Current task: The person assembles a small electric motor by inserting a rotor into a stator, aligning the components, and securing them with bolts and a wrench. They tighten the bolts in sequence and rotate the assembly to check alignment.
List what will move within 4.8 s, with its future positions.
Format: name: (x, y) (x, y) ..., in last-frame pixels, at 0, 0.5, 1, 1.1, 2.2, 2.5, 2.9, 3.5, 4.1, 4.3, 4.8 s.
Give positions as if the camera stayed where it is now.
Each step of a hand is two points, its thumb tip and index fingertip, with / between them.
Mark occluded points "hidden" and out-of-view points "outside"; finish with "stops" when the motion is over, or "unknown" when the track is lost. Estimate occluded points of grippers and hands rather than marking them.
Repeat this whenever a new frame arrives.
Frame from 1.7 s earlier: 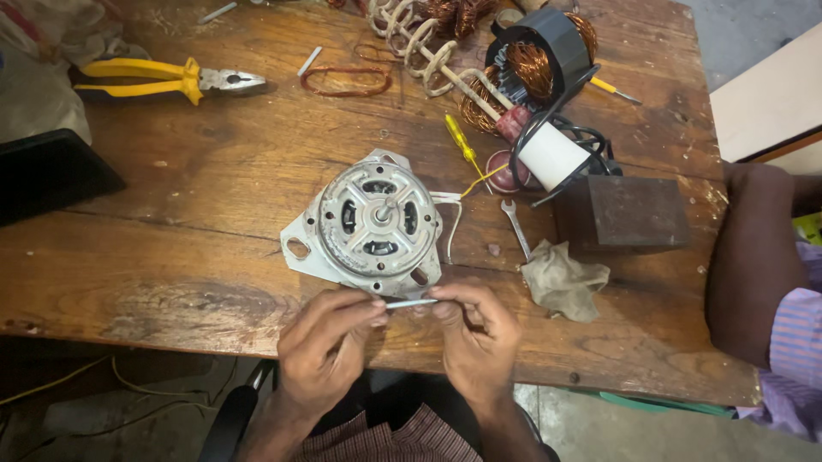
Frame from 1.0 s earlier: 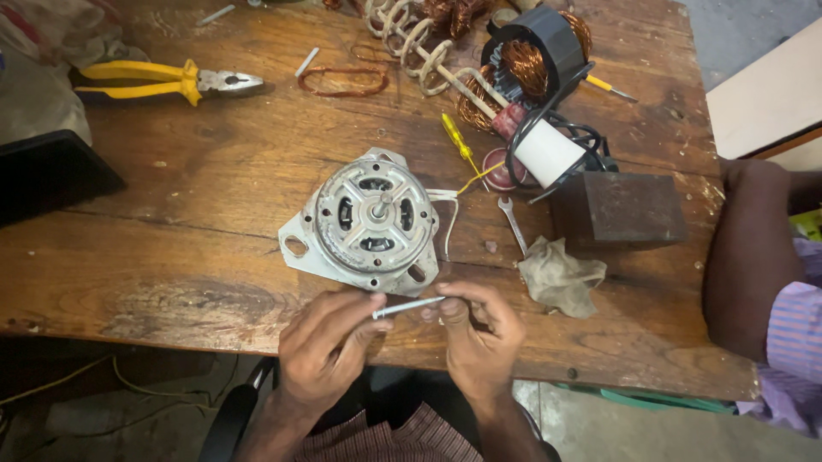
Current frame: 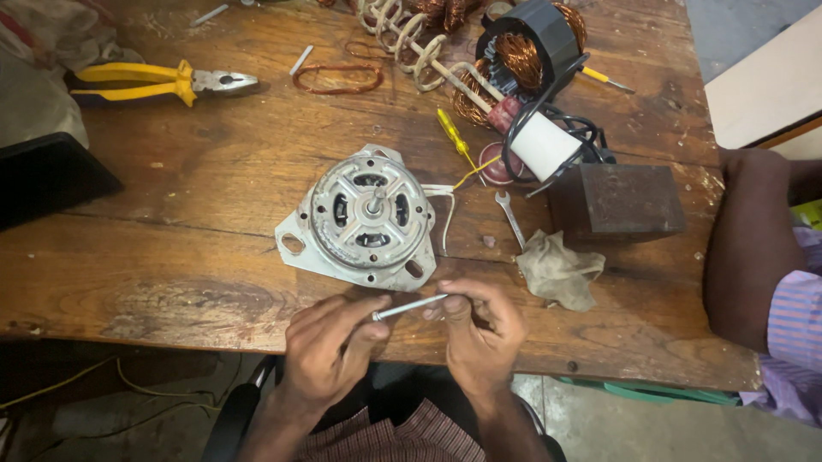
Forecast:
long steel bolt: (410, 305) (408, 301) (414, 306) (412, 306) (415, 304) (417, 305) (417, 295) (397, 294) (393, 304) (346, 310) (356, 308)
left hand: (390, 328)/(382, 292) (393, 310)/(381, 294) (400, 316)/(390, 303) (398, 315)/(388, 300) (400, 317)/(393, 307) (401, 319)/(394, 311) (407, 324)/(403, 293) (388, 316)/(382, 291) (376, 325)/(372, 293) (337, 344)/(334, 314) (340, 347)/(340, 335)
right hand: (448, 300)/(447, 285) (446, 300)/(447, 285) (442, 303)/(441, 289) (440, 305)/(439, 289) (442, 303)/(440, 286) (445, 302)/(442, 286) (440, 290)/(442, 270) (412, 301)/(409, 282) (407, 310)/(407, 293) (417, 295)/(417, 279) (407, 306)/(426, 265)

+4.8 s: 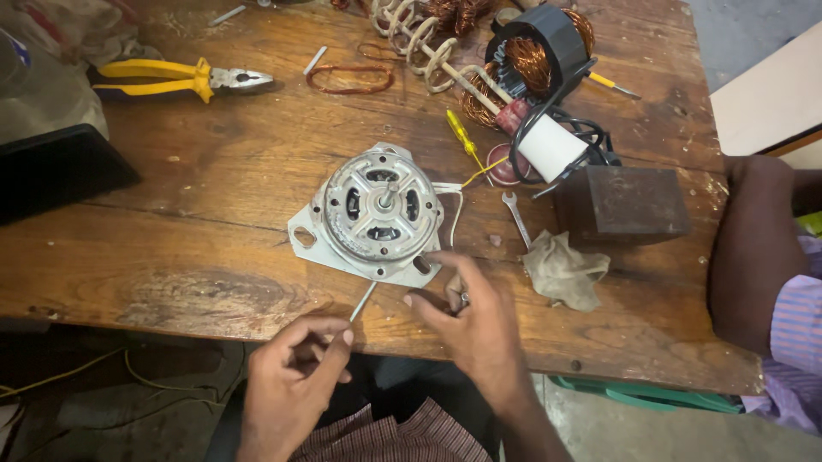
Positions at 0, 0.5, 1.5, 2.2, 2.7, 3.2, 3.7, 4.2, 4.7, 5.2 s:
silver electric motor: (379, 212) (369, 200) (362, 174) (368, 184) (365, 197) (375, 200) (373, 200) (368, 193) stops
long steel bolt: (362, 303) (360, 297) (351, 261) (360, 262) (359, 265) (358, 268) (363, 267) (363, 263) (363, 264) (364, 242)
left hand: (346, 341)/(346, 330) (339, 330)/(341, 320) (341, 289)/(347, 272) (330, 266)/(344, 251) (335, 270)/(337, 249) (355, 290)/(336, 263) (362, 284)/(350, 272) (360, 277)/(350, 264) (361, 275)/(348, 264) (364, 272)/(337, 245)
right hand: (413, 302)/(432, 263) (422, 279)/(418, 244) (417, 242)/(409, 217) (423, 259)/(417, 233) (412, 277)/(409, 247) (399, 290)/(411, 259) (400, 285)/(412, 260) (402, 283)/(416, 250) stops

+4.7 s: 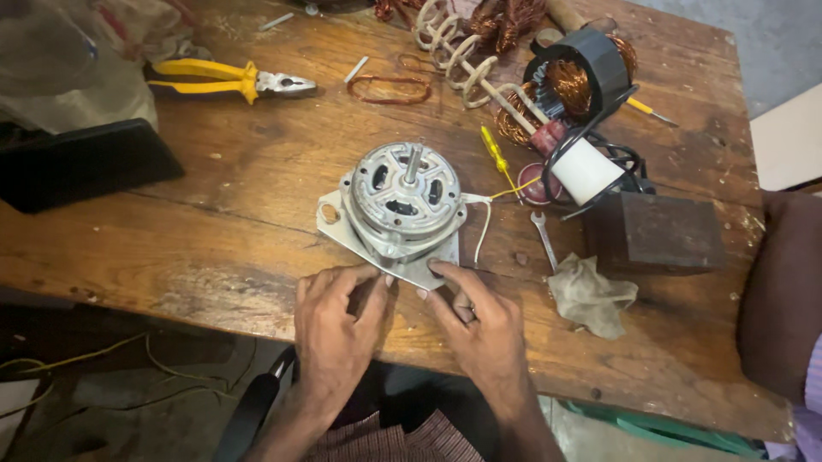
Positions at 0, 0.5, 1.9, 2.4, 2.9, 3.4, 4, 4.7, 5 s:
silver electric motor: (401, 208) (401, 205) (423, 213) stops
long steel bolt: (389, 275) (391, 253) hidden hidden hidden hidden hidden hidden hidden
small steel nut: hidden hidden (497, 258) (457, 255) (453, 263) stops
left hand: (386, 285)/(374, 273) (389, 283)/(365, 253) (430, 288)/(430, 245) (429, 283)/(430, 247) (431, 287)/(431, 246) (434, 289)/(431, 248) (432, 290)/(431, 249) stops
right hand: (426, 297)/(436, 263) (431, 296)/(439, 264) (488, 269)/(495, 246) (445, 274)/(466, 261) (448, 271)/(482, 252) (448, 272)/(462, 251) (444, 273)/(461, 257) stops

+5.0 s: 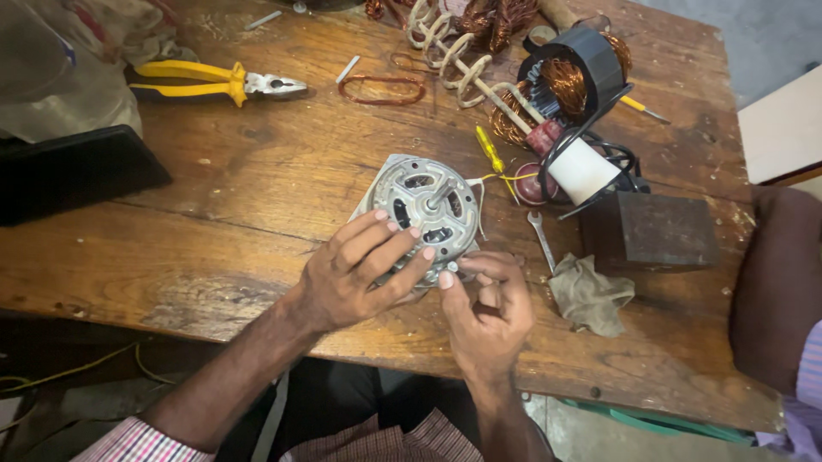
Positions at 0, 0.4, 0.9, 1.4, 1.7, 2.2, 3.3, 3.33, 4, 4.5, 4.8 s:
left hand: (428, 291)/(430, 255) (430, 288)/(430, 254) (428, 288)/(429, 255) (430, 293)/(430, 254) (432, 289)/(426, 249) (429, 289)/(422, 243) (430, 289)/(422, 244) (429, 288)/(421, 244) (429, 291)/(420, 244) (430, 293)/(416, 226) (430, 295)/(418, 226)
right hand: (447, 276)/(466, 263) (444, 278)/(459, 253) (444, 277)/(459, 259) (452, 284)/(466, 269) (438, 309)/(458, 279) (428, 316)/(439, 281) (438, 319)/(438, 302) (439, 317)/(443, 296) (439, 316)/(435, 299) (503, 270)/(510, 252) (540, 259)/(548, 250)

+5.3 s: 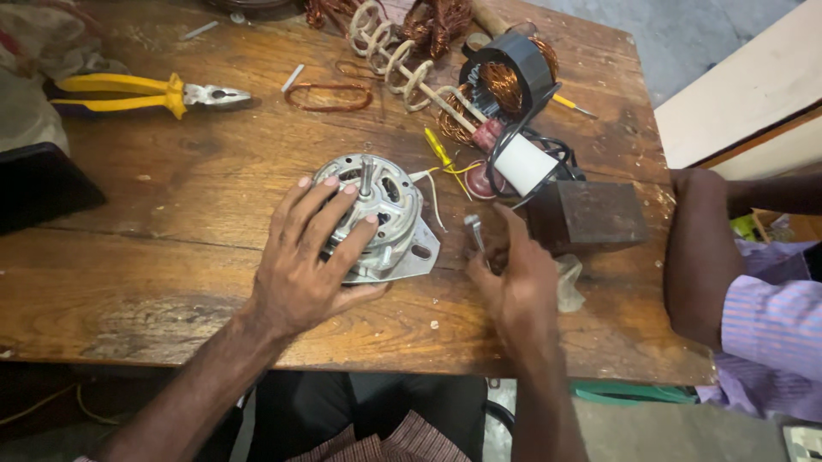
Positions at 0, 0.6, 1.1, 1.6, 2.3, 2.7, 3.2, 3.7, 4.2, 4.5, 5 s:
silver open-ended wrench: (480, 244) (439, 271) (375, 322) (435, 315) (446, 273) (448, 272) (389, 334) (447, 304) (445, 285) (441, 279) (401, 329)
left hand: (390, 290)/(374, 225) (389, 286)/(378, 221) (397, 289)/(388, 228) (387, 287)/(393, 240) (387, 290)/(396, 243) (389, 285)/(397, 242) (394, 285)/(399, 243) (393, 283)/(390, 237) (386, 279)/(396, 240) (389, 280)/(397, 247) (392, 286)/(397, 249)
right hand: (470, 260)/(493, 211) (433, 279)/(423, 263) (391, 302)/(408, 282) (440, 302)/(431, 258) (443, 276)/(442, 262) (444, 269)/(447, 262) (395, 316)/(386, 313) (431, 301)/(424, 291) (426, 283)/(419, 284) (421, 283)/(417, 282) (410, 306)/(392, 314)

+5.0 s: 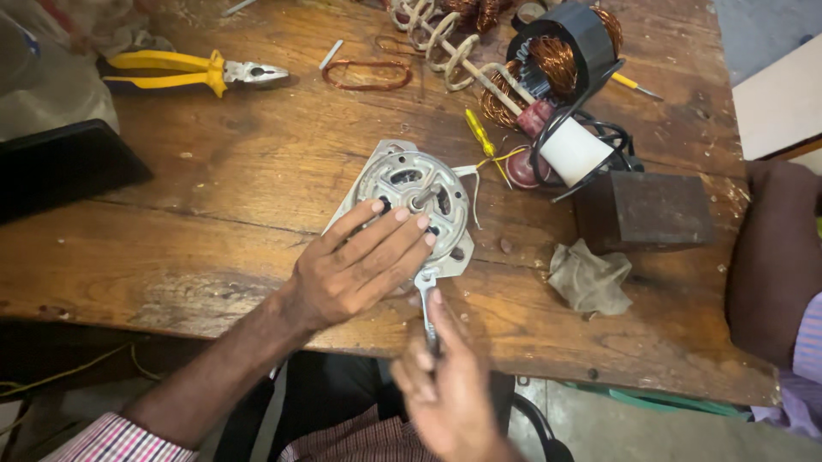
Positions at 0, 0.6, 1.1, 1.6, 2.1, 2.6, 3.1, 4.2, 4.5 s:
silver electric motor: (411, 209) (413, 208) (409, 212) (411, 213) (411, 212) (389, 209) (397, 201) (401, 217) (401, 217)
silver open-ended wrench: (430, 323) (479, 309) (467, 285) (461, 306) (476, 301) (598, 270) (544, 218) (526, 326) (525, 297)
long steel bolt: hidden hidden hidden hidden hidden hidden hidden (475, 346) (456, 301)
left hand: (423, 277)/(430, 239) (421, 271)/(435, 237) (429, 278)/(434, 234) (420, 265)/(432, 238) (429, 276)/(440, 235) (430, 274)/(414, 213) (478, 285)/(451, 201) (480, 367)/(480, 324) (469, 318)/(462, 294)
right hand: (440, 299)/(422, 305) (464, 295)/(458, 302) (445, 281)/(447, 294) (443, 285)/(429, 299) (463, 294)/(453, 296) (582, 265)/(601, 247) (545, 209)/(550, 197) (496, 325)/(487, 311) (491, 288)/(487, 268)

